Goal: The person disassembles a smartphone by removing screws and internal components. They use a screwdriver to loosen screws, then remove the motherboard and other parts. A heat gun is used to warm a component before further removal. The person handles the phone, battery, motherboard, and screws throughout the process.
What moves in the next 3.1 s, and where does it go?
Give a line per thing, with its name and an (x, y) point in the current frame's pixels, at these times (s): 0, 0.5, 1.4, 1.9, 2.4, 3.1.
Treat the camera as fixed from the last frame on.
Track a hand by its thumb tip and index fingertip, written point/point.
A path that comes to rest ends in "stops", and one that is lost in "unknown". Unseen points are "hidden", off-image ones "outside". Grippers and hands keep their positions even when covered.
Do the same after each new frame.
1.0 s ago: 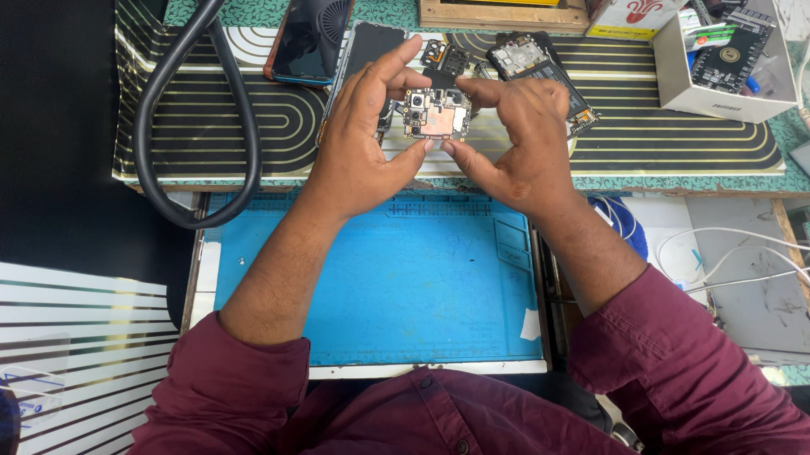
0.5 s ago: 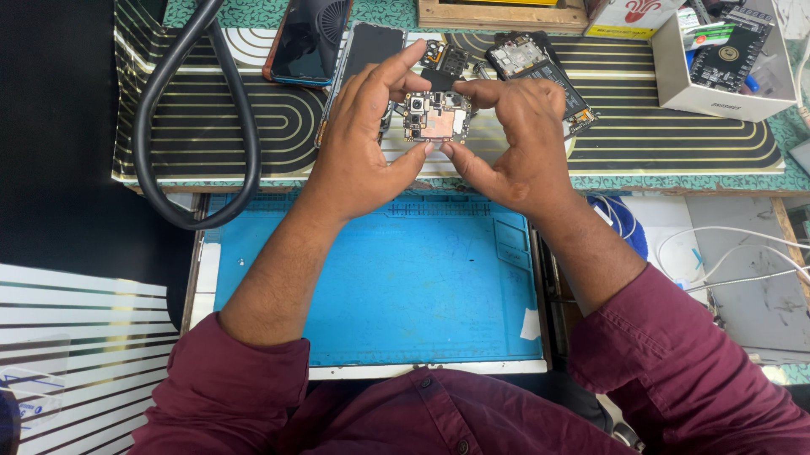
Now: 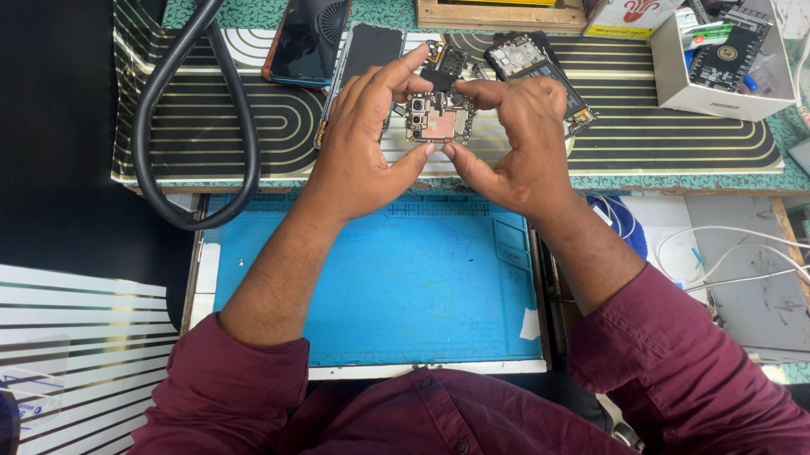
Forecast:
right hand: (445, 148)/(465, 91) (447, 148)/(464, 88) (462, 150)/(464, 83) (464, 150)/(468, 87) (467, 149)/(470, 88) (499, 144)/(505, 76)

